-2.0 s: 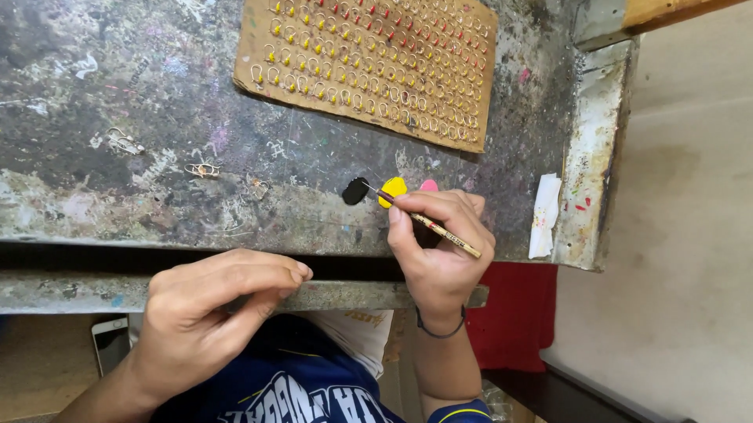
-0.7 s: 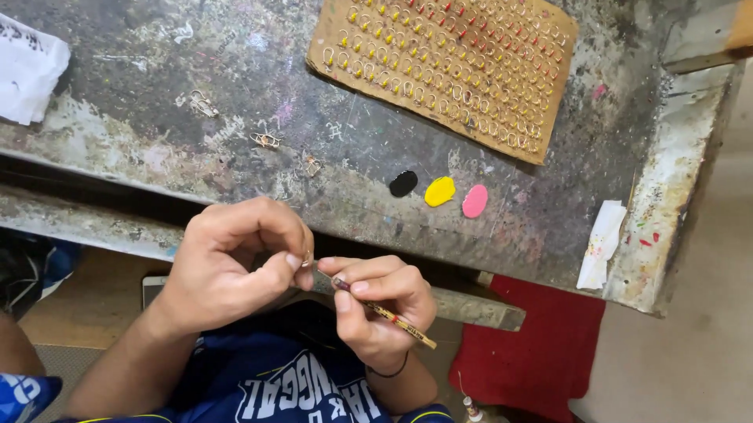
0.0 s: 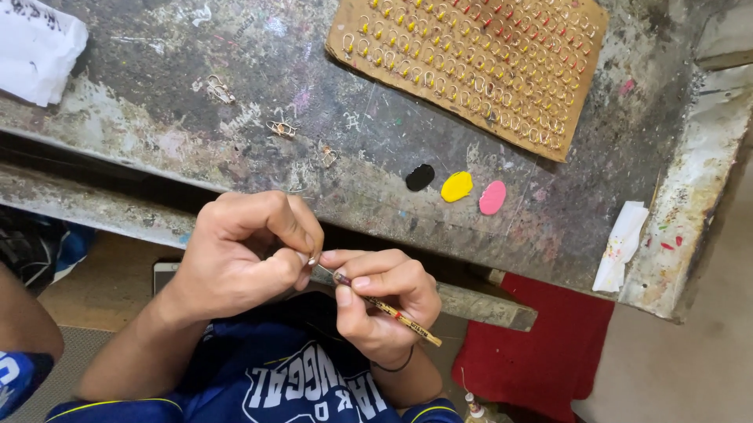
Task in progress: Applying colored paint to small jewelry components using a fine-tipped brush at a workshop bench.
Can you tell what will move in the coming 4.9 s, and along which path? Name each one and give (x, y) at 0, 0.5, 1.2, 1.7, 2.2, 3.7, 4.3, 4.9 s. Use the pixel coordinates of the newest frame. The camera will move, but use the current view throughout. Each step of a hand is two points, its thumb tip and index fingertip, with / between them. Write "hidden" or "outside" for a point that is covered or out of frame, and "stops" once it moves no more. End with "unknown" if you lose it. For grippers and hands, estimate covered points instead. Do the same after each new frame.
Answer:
fine-tipped paint brush: (382, 307) (378, 303) (379, 303) (377, 303) (375, 304) (374, 304) (626, 318) (638, 333)
small gold jewelry piece: (312, 261) (310, 260) (310, 260) (310, 260) (310, 259) (308, 260) (328, 244) (346, 236)
left hand: (297, 251)/(295, 260) (299, 250)/(297, 258) (297, 252)/(297, 259) (296, 254)/(295, 259) (294, 257)/(294, 259) (292, 258)/(291, 260) (324, 243)/(328, 229) (339, 241)/(319, 244)
right hand: (340, 285)/(360, 288) (336, 283)/(358, 287) (337, 283)/(355, 286) (336, 282)/(355, 286) (335, 284)/(354, 286) (332, 282)/(351, 285) (621, 267)/(626, 282) (623, 286)/(626, 286)

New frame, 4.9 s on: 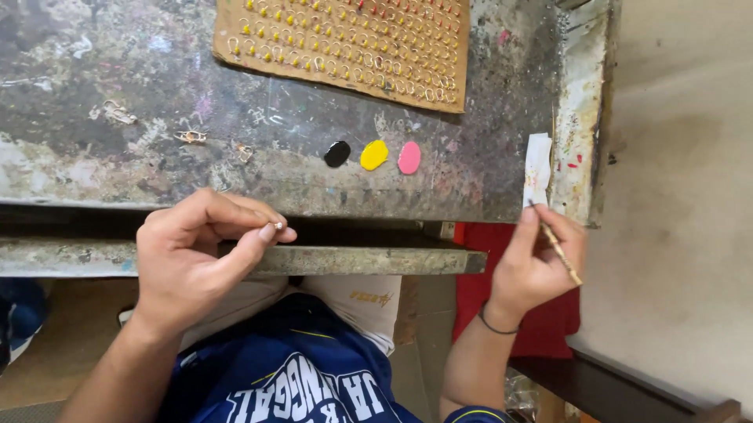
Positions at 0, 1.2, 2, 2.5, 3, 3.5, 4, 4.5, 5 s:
fine-tipped paint brush: (555, 244) (445, 184) (353, 259) (352, 259) (353, 260) (352, 260) (361, 257) (353, 268) (347, 266)
small gold jewelry piece: (278, 224) (287, 231) (284, 230) (285, 231) (285, 232) (285, 233) (284, 233) (284, 240) (282, 239)
left hand: (273, 230)/(254, 237) (284, 235)/(269, 244) (276, 235)/(270, 237) (277, 236)/(270, 237) (275, 237)/(271, 239) (275, 236)/(270, 239) (274, 235)/(270, 239) (276, 240)/(267, 247) (273, 241)/(264, 248)
right hand: (535, 209)/(537, 208) (422, 169)/(424, 171) (320, 247)/(339, 250) (319, 248)/(338, 249) (318, 249)/(338, 250) (317, 249)/(336, 249) (337, 251)/(352, 247) (321, 255)/(339, 256) (313, 256)/(332, 254)

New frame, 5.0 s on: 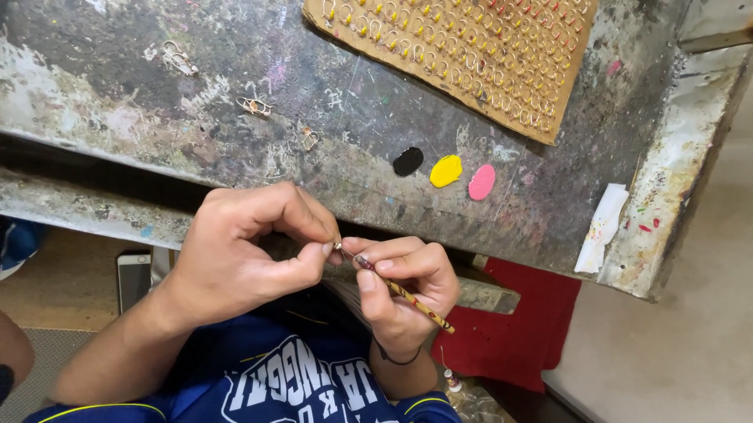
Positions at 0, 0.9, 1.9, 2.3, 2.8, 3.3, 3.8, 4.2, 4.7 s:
fine-tipped paint brush: (400, 291) (606, 277) (591, 293) (545, 251) (540, 232) stops
folded paint-stained white tissue: (601, 228) (613, 213) (618, 222) (607, 230) stops
right hand: (364, 270)/(386, 273) (605, 242)/(611, 252) (593, 269)/(595, 275) (530, 235)/(538, 232) (523, 211)/(527, 213) stops

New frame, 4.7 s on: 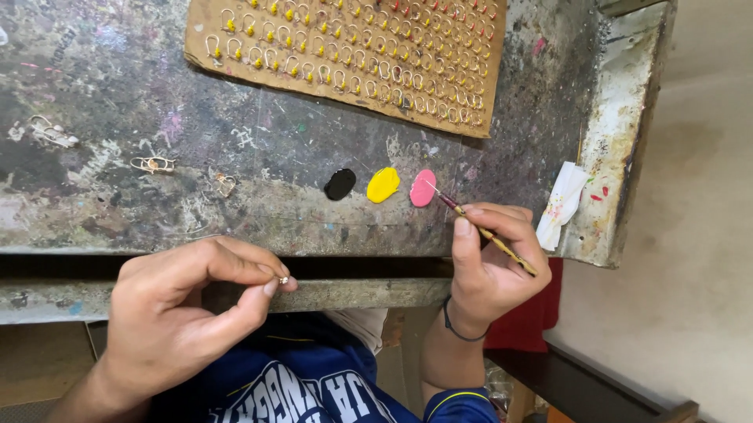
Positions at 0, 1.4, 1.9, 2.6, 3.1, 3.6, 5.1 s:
fine-tipped paint brush: (482, 230) (366, 304) (363, 305) (360, 309) (361, 307) (360, 306) (566, 280)
right hand: (465, 215)/(472, 217) (325, 290)/(347, 292) (323, 292)/(342, 293) (321, 294)/(341, 296) (322, 293)/(342, 294) (323, 292)/(342, 293) (562, 240)/(568, 260)

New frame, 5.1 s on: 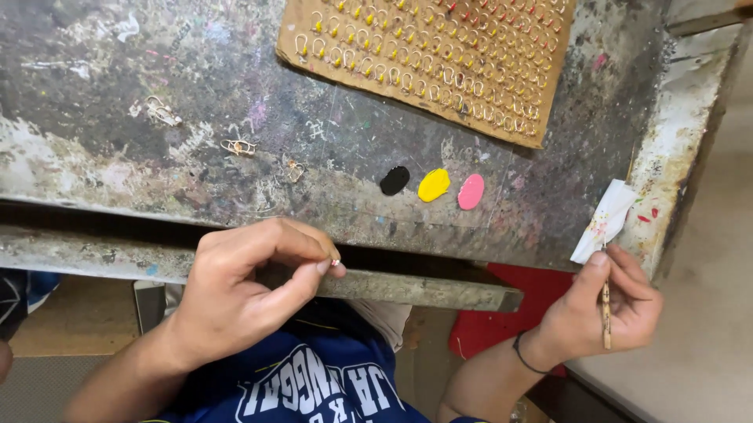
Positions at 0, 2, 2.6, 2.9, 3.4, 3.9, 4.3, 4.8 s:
fine-tipped paint brush: (606, 296) (556, 325) (552, 334) (549, 333) (549, 300) (475, 231) (472, 225) (471, 225)
small gold jewelry piece: (293, 167) (293, 167) hidden hidden hidden hidden (299, 272) (291, 272)
left hand: (323, 263)/(324, 268) (375, 67)/(354, 54) (276, 157)/(284, 163) (280, 161)/(291, 174) (280, 181)/(300, 175) (304, 279)/(312, 278) (288, 270)/(297, 272) (285, 265)/(280, 272)
right hand: (605, 255)/(610, 276) (548, 306)/(552, 301) (548, 316)/(552, 309) (543, 317)/(548, 310) (526, 276)/(536, 276) (443, 206)/(446, 207) (442, 199)/(442, 203) (442, 199)/(445, 202)

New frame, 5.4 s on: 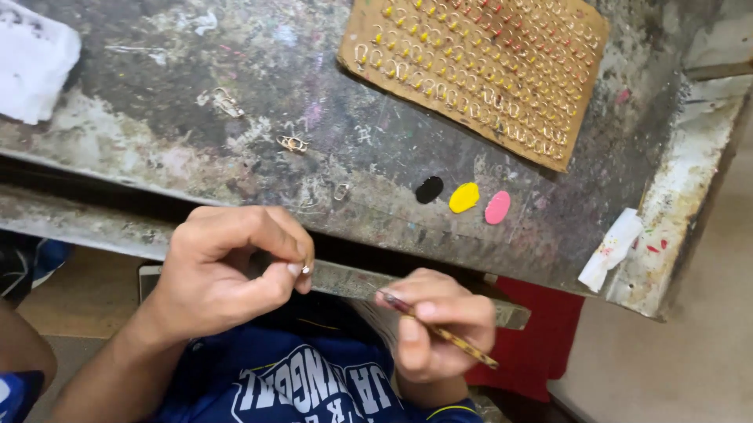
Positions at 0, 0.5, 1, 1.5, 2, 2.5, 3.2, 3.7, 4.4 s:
fine-tipped paint brush: (435, 329) (381, 312) (379, 307) stops
right hand: (412, 312)/(428, 302) (340, 296)/(360, 297) (336, 295)/(358, 295) stops

